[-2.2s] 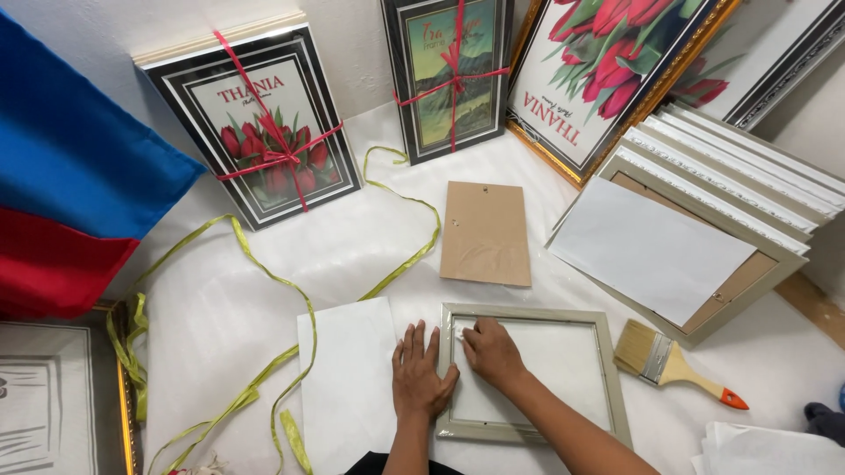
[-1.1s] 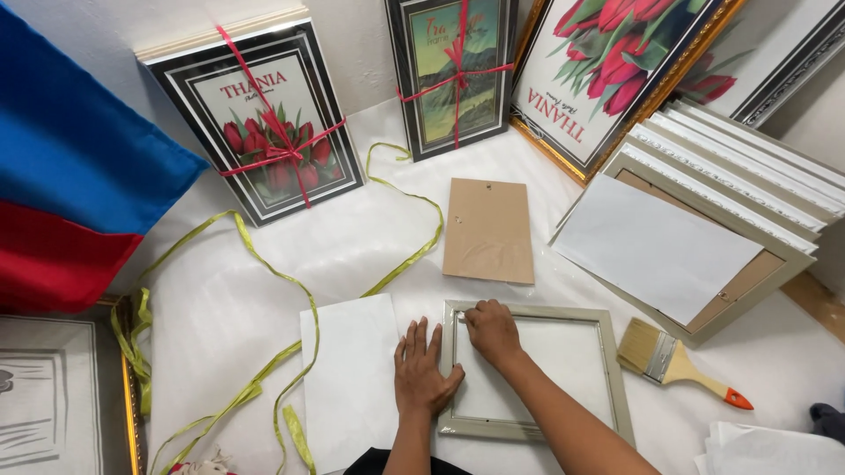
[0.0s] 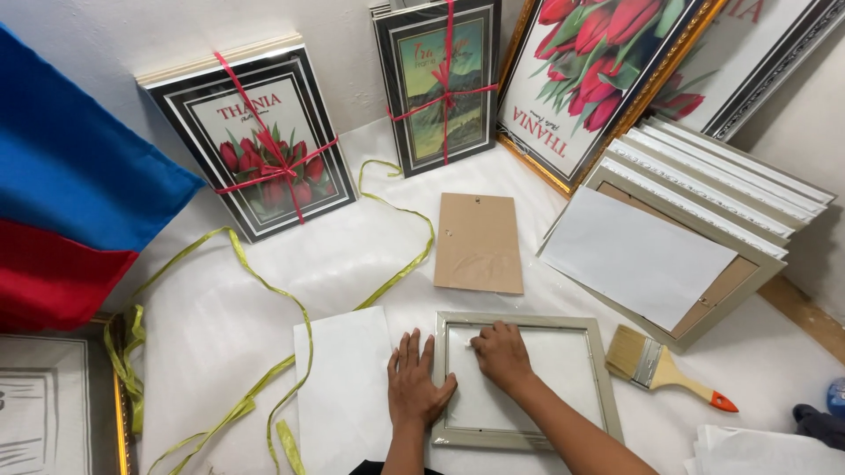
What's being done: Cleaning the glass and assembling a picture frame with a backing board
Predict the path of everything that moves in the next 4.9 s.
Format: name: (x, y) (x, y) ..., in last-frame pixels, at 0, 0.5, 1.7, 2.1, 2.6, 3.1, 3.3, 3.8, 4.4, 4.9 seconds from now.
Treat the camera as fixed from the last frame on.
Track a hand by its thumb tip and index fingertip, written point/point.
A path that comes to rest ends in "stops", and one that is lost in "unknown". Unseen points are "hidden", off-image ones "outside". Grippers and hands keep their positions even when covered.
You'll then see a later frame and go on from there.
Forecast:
small white tissue wad: (470, 344) (474, 372) (486, 356) (494, 422) (490, 340) (499, 370) (505, 415) (503, 354) (515, 395) (518, 378)
right hand: (476, 344)/(476, 342) (483, 371)/(480, 372) (495, 355)/(494, 361) (495, 423)/(504, 429) (498, 341)/(497, 340) (508, 370)/(507, 374) (512, 420)/(514, 421) (512, 355)/(509, 353) (521, 398)/(522, 400) (523, 376)/(523, 378)

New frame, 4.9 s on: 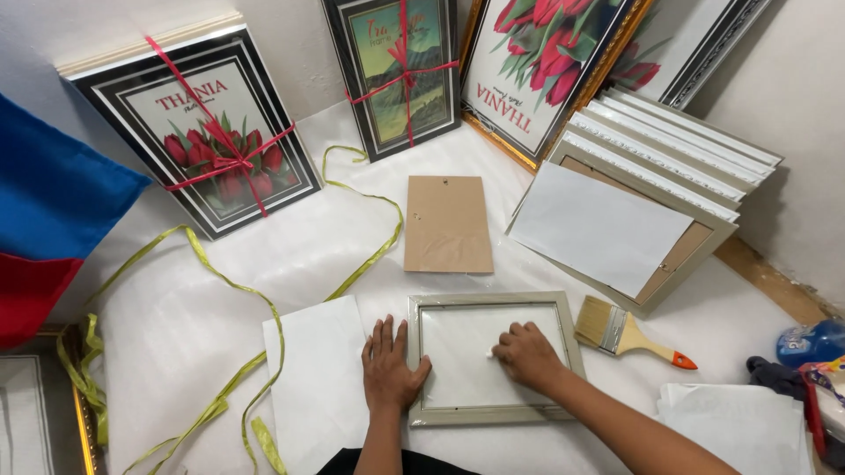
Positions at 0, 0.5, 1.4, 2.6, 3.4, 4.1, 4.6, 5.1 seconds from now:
small white tissue wad: (491, 354) (500, 340) (527, 308) (539, 318) (538, 328) (531, 399) (524, 322) (522, 362)
right hand: (496, 351)/(496, 352) (509, 340)/(510, 345) (540, 311)/(533, 308) (548, 316)/(547, 320) (547, 329)/(547, 331) (540, 402)/(546, 406) (533, 322)/(534, 324) (530, 358)/(533, 366)

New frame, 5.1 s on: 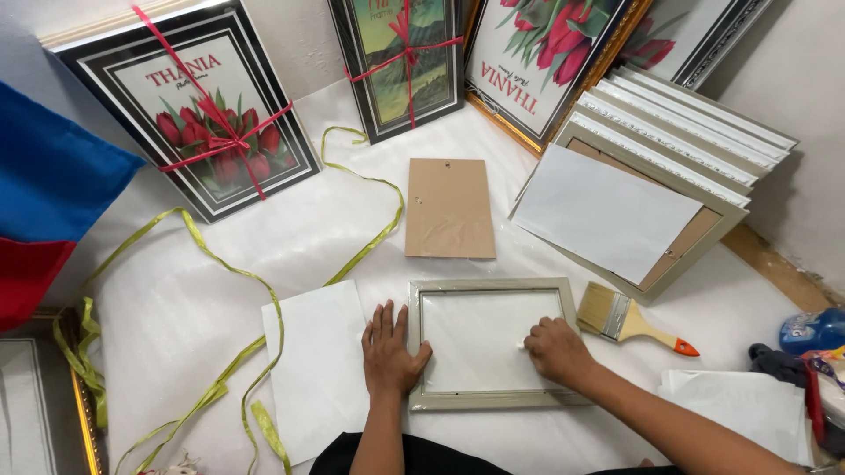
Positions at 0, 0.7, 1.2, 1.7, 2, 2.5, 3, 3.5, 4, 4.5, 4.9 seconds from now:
small white tissue wad: (523, 347) (512, 312) (510, 347) (502, 345) (494, 299) (485, 378) (480, 318) (467, 337) (461, 343) (456, 318) (437, 389)
right hand: (531, 343)/(534, 351) (520, 309)/(519, 311) (518, 345)/(522, 353) (509, 344)/(512, 348) (502, 299)/(502, 301) (491, 379)/(498, 385) (485, 316)/(487, 317) (477, 336)/(477, 340) (467, 339)/(471, 344) (464, 318)/(465, 319) (444, 388)/(450, 390)

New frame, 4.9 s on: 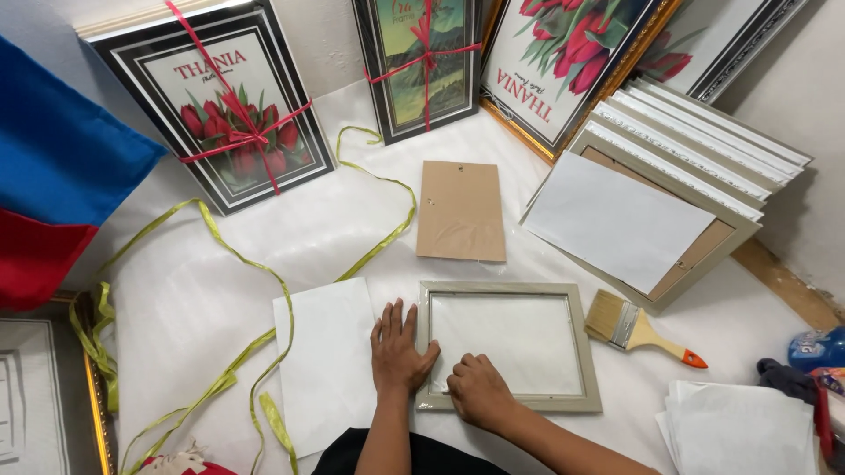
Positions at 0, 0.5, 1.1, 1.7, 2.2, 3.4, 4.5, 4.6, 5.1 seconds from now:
small white tissue wad: (446, 388) (439, 311) (562, 327) (567, 328) (588, 324) (649, 369) stops
white paper sheet: (325, 364) (325, 364) (325, 364) (325, 364) (326, 378) (517, 347) (511, 345) stops
left hand: (434, 343)/(410, 306) (435, 339)/(412, 305) (436, 339)/(417, 308) (421, 333)/(397, 301) (381, 365)/(348, 339) (494, 368)/(473, 315) (479, 386)/(463, 323) (479, 389)/(460, 318) (468, 395)/(446, 322)
right hand: (453, 388)/(459, 390) (444, 317)/(447, 315) (583, 342)/(587, 345) (551, 365)/(562, 335) (575, 354)/(587, 339) (573, 357)/(599, 312) (566, 392)/(558, 338) (570, 386)/(563, 334) (586, 384)/(573, 333)

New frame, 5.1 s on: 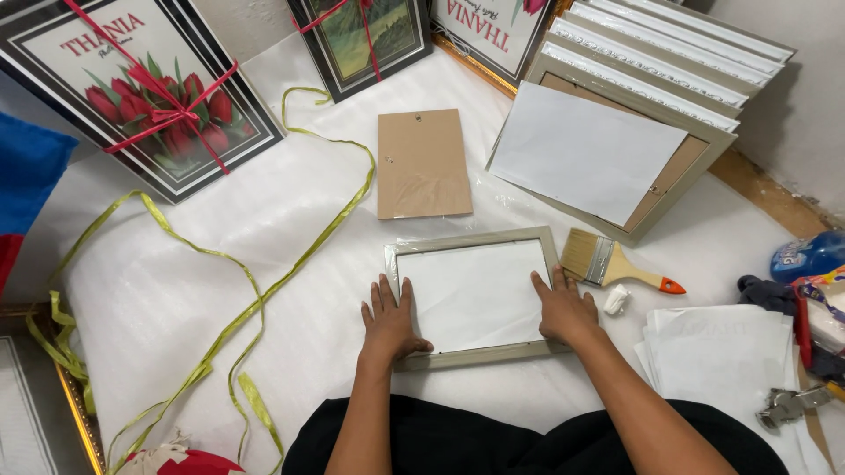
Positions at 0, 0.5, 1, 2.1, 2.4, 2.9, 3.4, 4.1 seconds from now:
clear plastic film: (428, 199) (428, 199) (428, 199) (428, 199) (437, 204) (438, 206) (448, 303) (457, 296)
left hand: (431, 350)/(405, 281) (435, 351)/(407, 279) (439, 346)/(416, 280) (421, 192)/(423, 177) (415, 193)/(407, 176) (426, 209)/(422, 205) (416, 347)/(417, 344) (470, 375)/(457, 307)
right hand: (552, 323)/(537, 275) (524, 329)/(522, 278) (520, 331)/(520, 279) (503, 318)/(509, 279) (503, 317)/(507, 281) (499, 319)/(506, 281) (489, 326)/(466, 271) (483, 344)/(467, 293)

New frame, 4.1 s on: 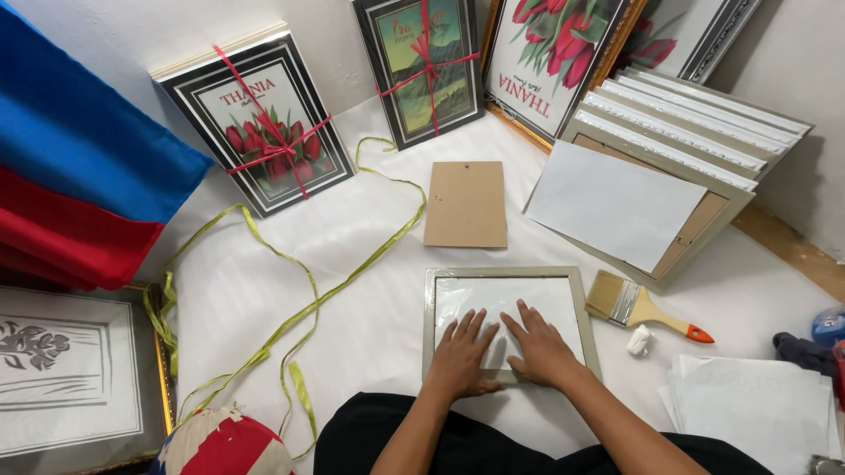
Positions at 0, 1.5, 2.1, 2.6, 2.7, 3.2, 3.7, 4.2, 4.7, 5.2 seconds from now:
brown backing board: (466, 203) (466, 203) (466, 203) (466, 195) (464, 193) (486, 312) (531, 305) (529, 281) (511, 290) (508, 291)
left hand: (501, 387)/(494, 323) (503, 370)/(492, 341) (462, 240)/(467, 245) (453, 224)/(454, 219) (450, 221)/(450, 216) (421, 313)/(432, 296) (469, 328)/(445, 290) (507, 402)/(515, 350) (498, 380)/(504, 358) (514, 376)/(506, 369)
right hand: (516, 362)/(505, 314) (525, 364)/(531, 333) (526, 367)/(533, 339) (522, 365)/(543, 355) (522, 366)/(540, 349) (531, 288)/(561, 234) (553, 289)/(547, 285) (537, 255)/(533, 247) (518, 278)/(507, 239) (518, 277)/(504, 244)

